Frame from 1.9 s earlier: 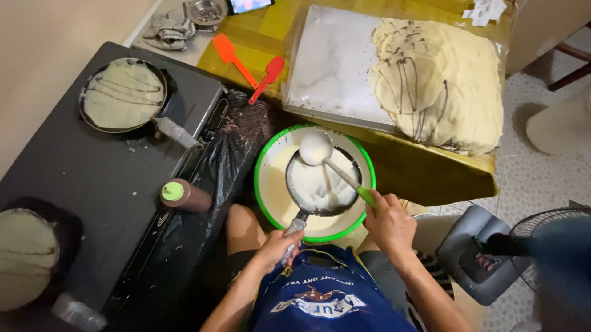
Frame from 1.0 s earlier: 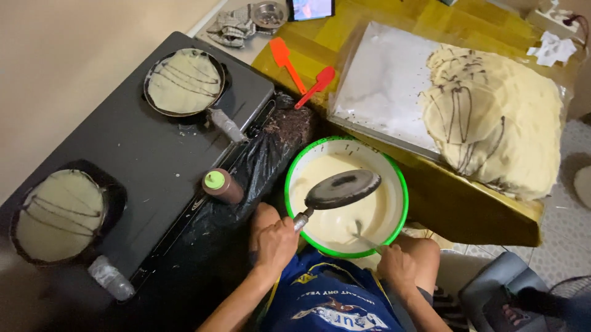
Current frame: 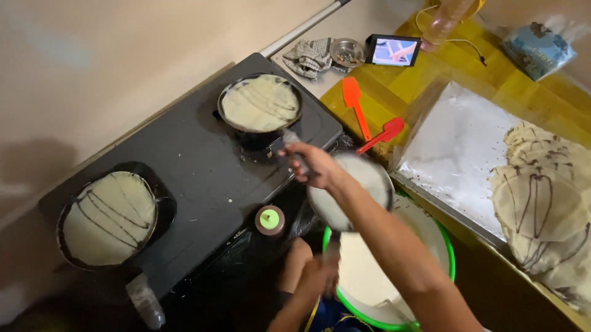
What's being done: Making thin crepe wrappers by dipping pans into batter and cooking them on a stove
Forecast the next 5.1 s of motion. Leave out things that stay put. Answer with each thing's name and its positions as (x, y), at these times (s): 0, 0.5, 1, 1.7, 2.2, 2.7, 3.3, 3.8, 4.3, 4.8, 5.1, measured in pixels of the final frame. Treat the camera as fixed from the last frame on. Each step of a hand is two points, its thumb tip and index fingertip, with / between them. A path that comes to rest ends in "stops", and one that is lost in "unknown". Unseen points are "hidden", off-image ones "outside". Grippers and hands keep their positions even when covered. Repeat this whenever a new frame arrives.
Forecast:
black frying pan with wrapped handle: (351, 191) (258, 109) (250, 108) stops
black frying pan with wrapped handle: (260, 103) (415, 182) (552, 212) (569, 203) (473, 161) (335, 181) (343, 193) (193, 185) (295, 234) (421, 299) (397, 269)
ladle with green handle: (410, 323) outside stops
chocolate squeeze bottle with green cap: (270, 220) (270, 220) (270, 220) (270, 220) (270, 220) (270, 220) (270, 220) (270, 220) (373, 261) outside (451, 319)
left hand: (341, 264)/(337, 275) (284, 151)/(289, 160) (290, 188)/(323, 211) (353, 289)/(348, 304) (386, 307)/(368, 297) (359, 278)/(358, 283) (344, 279)/(340, 289) (256, 315)/(249, 293) (286, 322)/(284, 319) outside outside
right hand: (286, 147)/(281, 155) (454, 273)/(431, 255) (530, 305)/(564, 285) outside (533, 247)/(529, 227) (438, 242)/(428, 239) (514, 234)/(512, 234) (276, 268)/(296, 212) (362, 287)/(387, 255) outside outside/(468, 311)

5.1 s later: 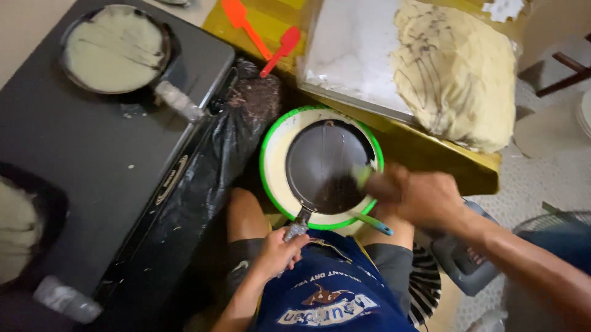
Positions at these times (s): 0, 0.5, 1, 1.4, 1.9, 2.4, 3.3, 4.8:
black frying pan with wrapped handle: (331, 166) (56, 179) (280, 154) (302, 161) (319, 149) (296, 144) (337, 168) (336, 174)
ladle with green handle: (368, 219) (368, 219) (355, 213) (379, 183) (370, 169) (371, 134) (370, 158) (357, 212)
chocolate squeeze bottle with green cap: (380, 184) (192, 163) (196, 168) stops
left hand: (308, 237)/(303, 241) (175, 259)/(168, 263) (274, 233)/(266, 246) (278, 211)/(261, 215) (295, 193)/(286, 208) (282, 200)/(286, 216) (315, 198)/(301, 210) (274, 210)/(279, 215)
right hand: (377, 207)/(393, 174) (185, 183)/(191, 149) (371, 223)/(374, 212) (417, 200)/(411, 194) (421, 205)/(409, 184) (417, 172)/(406, 151) (404, 199)/(402, 178) (373, 236)/(381, 236)

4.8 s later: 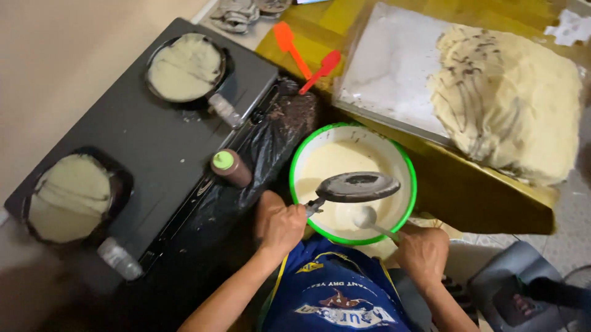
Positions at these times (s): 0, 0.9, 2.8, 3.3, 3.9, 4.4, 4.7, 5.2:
black frying pan with wrapped handle: (358, 186) (333, 168) hidden (82, 206) stops
black frying pan with wrapped handle: (69, 198) (69, 198) (497, 87) (231, 138) (204, 175) (381, 201) (378, 197) (214, 150)
ladle with green handle: (380, 229) (397, 241) stops
chocolate squeeze bottle with green cap: (231, 167) (231, 167) (231, 167) (254, 164) (284, 160) (407, 190) (421, 203) (316, 164)
left hand: (295, 213)/(299, 218) (322, 232)/(323, 240) unknown
right hand: (395, 256)/(404, 258) (127, 236)/(144, 243) (530, 164)/(536, 139) (295, 209)/(283, 232) (272, 173)/(290, 148) (410, 217)/(420, 187) (419, 232)/(434, 207) (307, 178)/(317, 168)

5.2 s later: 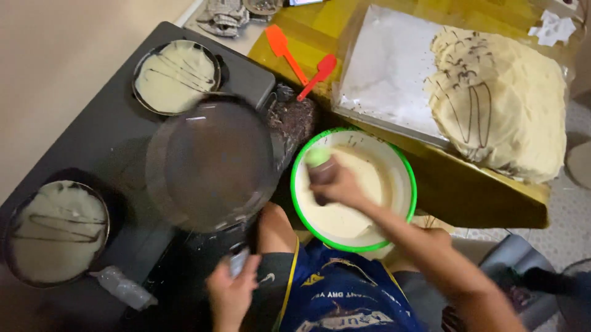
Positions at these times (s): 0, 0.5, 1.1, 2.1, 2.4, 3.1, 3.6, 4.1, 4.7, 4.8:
black frying pan with wrapped handle: (211, 163) (254, 171) (338, 173) (329, 168) (334, 161) (374, 200) (396, 184) (403, 166) (367, 169) (373, 168)
ladle with green handle: (404, 244) (404, 244) (410, 206) (400, 167) (401, 182) (396, 197) (444, 166) (415, 176) (402, 190) (389, 193)
chocolate squeeze bottle with green cap: (322, 174) (281, 178) (236, 182) stops
left hand: (257, 258)/(252, 269) (275, 269)/(268, 268) (313, 223)/(292, 226) (305, 215)/(307, 231) (332, 232)/(331, 245) (348, 230)/(335, 241) (367, 259)/(361, 263) (372, 249)/(361, 254) (338, 228)/(327, 238) (342, 229)/(332, 238)
right hand: (312, 188)/(321, 177) (299, 205)/(301, 197) (437, 222)/(433, 219) (438, 204)/(434, 186) (456, 224)/(444, 208) (430, 229)/(432, 214) (498, 211)/(482, 194) (487, 222)/(471, 206) (442, 235)/(447, 215) (429, 236)/(436, 215)

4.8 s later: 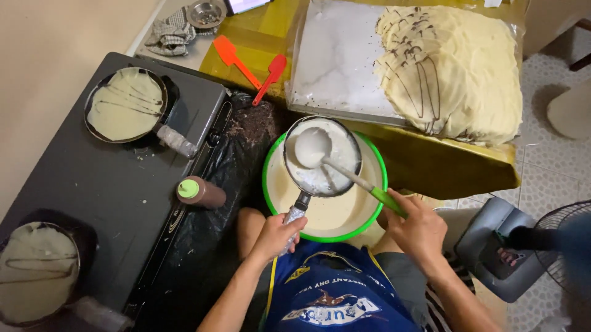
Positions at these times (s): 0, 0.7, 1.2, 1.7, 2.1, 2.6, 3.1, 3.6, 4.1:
black frying pan with wrapped handle: (127, 104) (127, 104) (127, 104) (121, 100) (235, 46) (397, 126) (435, 89) (308, 87) (75, 233)
black frying pan with wrapped handle: (322, 156) (324, 170) (297, 170) (259, 134) (126, 98) (126, 106) stops
ladle with green handle: (351, 176) (361, 219) (351, 216) (361, 221) (370, 226) stops
left hand: (306, 219)/(300, 229) (277, 217)/(278, 221) (291, 225)/(283, 231) (282, 205)/(282, 210) (185, 123)/(200, 130) (203, 153)/(232, 158) (303, 209)/(313, 214) (345, 200)/(332, 177) (181, 287)/(179, 290)
right hand: (389, 211)/(392, 191) (370, 250)/(380, 230) (344, 204)/(344, 198) (164, 127)/(162, 139) (299, 107)/(302, 120) (421, 201)/(411, 193) (470, 153)/(475, 133) (363, 174)/(341, 188) (197, 224)/(203, 176)

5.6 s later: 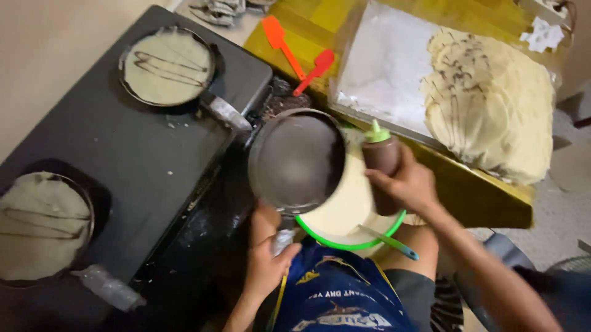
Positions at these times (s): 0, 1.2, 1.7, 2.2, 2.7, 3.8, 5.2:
black frying pan with wrapped handle: (296, 161) (334, 173) (343, 174) (324, 160) (331, 150) (374, 189) (347, 186)
ladle with green handle: (387, 240) (395, 204) (399, 203) (394, 169) (386, 192) (404, 181) (404, 257)
chocolate squeeze bottle with green cap: (382, 169) (229, 179) stops
left hand: (297, 246)/(288, 252) (306, 227)/(287, 229) (322, 216)/(310, 229) (308, 208)/(304, 224) (334, 217)/(332, 228) (344, 250)/(337, 258) (307, 230)/(298, 234)
right hand: (364, 175)/(385, 152) (415, 229)/(419, 223) (438, 236)/(436, 217) (433, 213)/(433, 191) (431, 236)/(429, 214) (433, 224)/(437, 205) (346, 243)/(347, 234)

